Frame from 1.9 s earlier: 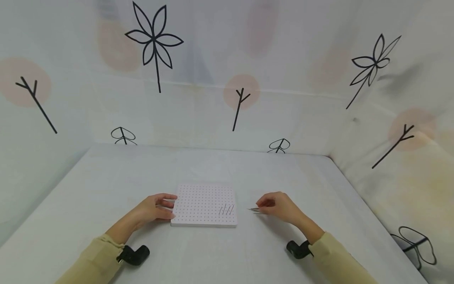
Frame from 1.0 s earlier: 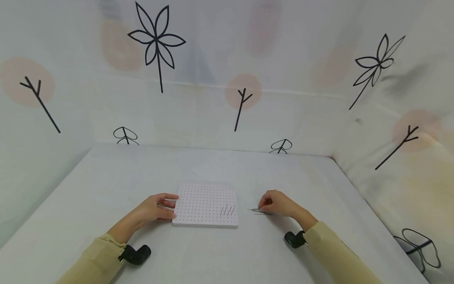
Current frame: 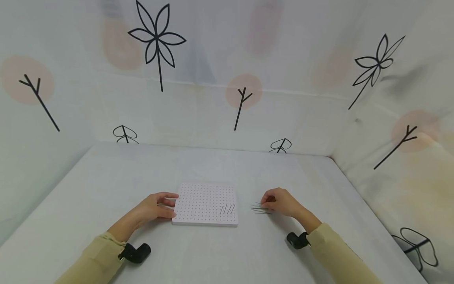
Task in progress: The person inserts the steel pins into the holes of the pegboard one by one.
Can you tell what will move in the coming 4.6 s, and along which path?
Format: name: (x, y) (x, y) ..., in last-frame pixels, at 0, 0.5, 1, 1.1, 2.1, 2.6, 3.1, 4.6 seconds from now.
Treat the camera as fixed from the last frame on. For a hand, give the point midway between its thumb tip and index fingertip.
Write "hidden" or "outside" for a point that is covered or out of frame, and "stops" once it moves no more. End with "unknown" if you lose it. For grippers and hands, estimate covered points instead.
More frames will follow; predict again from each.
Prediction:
thin steel pin: (260, 204) (260, 200) (251, 202) (248, 204) (236, 210) stops
right hand: (269, 207) (265, 203) (258, 202) (255, 202) (245, 210) (242, 212) (246, 213) (267, 212)

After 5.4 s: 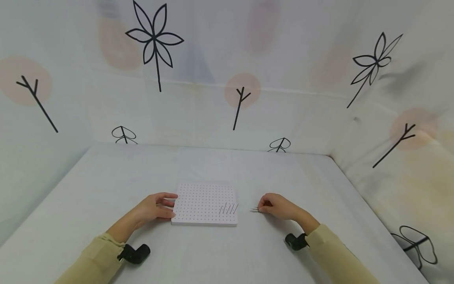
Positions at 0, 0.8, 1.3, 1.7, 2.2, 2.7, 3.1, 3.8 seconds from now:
thin steel pin: (260, 207) (256, 201) (250, 202) (244, 206) (234, 210) (227, 215) (223, 212) (221, 214)
right hand: (266, 210) (261, 204) (256, 202) (250, 205) (240, 209) (234, 214) (230, 213) (228, 216)

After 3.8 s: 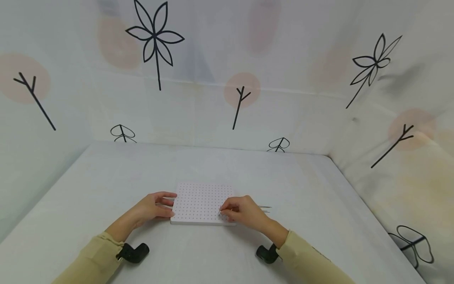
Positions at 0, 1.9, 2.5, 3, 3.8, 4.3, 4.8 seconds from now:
right hand: (228, 215) (252, 209) (262, 205) (267, 205) (268, 208) (268, 206) (267, 201)

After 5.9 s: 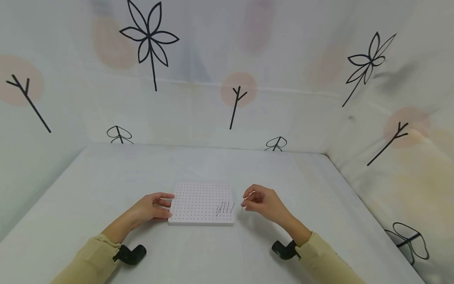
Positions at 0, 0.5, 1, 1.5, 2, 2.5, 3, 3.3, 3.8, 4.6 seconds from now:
thin steel pin: (243, 205) (233, 209) (226, 211) (223, 211) stops
right hand: (250, 202) (241, 207) (233, 210) (231, 211) (230, 214) (231, 214) (240, 211) (247, 211) (257, 209) (266, 209)

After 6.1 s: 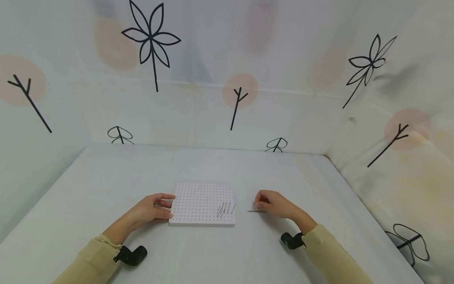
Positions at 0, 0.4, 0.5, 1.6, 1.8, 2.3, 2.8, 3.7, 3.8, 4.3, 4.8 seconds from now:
thin steel pin: (259, 204) (255, 200) (254, 202) (235, 209) (232, 210) (228, 211) stops
right hand: (263, 206) (261, 204) (260, 204) (245, 210) (241, 209) (235, 210) (234, 210) (239, 211) (239, 211) (239, 211) (235, 213)

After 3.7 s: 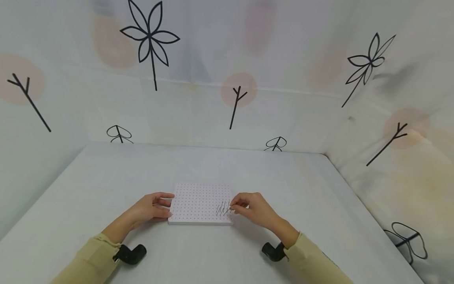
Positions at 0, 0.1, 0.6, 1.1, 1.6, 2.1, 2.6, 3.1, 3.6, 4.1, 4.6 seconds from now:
thin steel pin: (255, 210) (255, 210) (255, 210) (255, 210) (255, 210) (255, 210) (255, 210) (254, 210) (255, 211) (258, 201) (255, 202)
right hand: (238, 209) (239, 209) (238, 210) (234, 212) (242, 207) (254, 208) (263, 209) (262, 212) (263, 212) (265, 204) (263, 200)

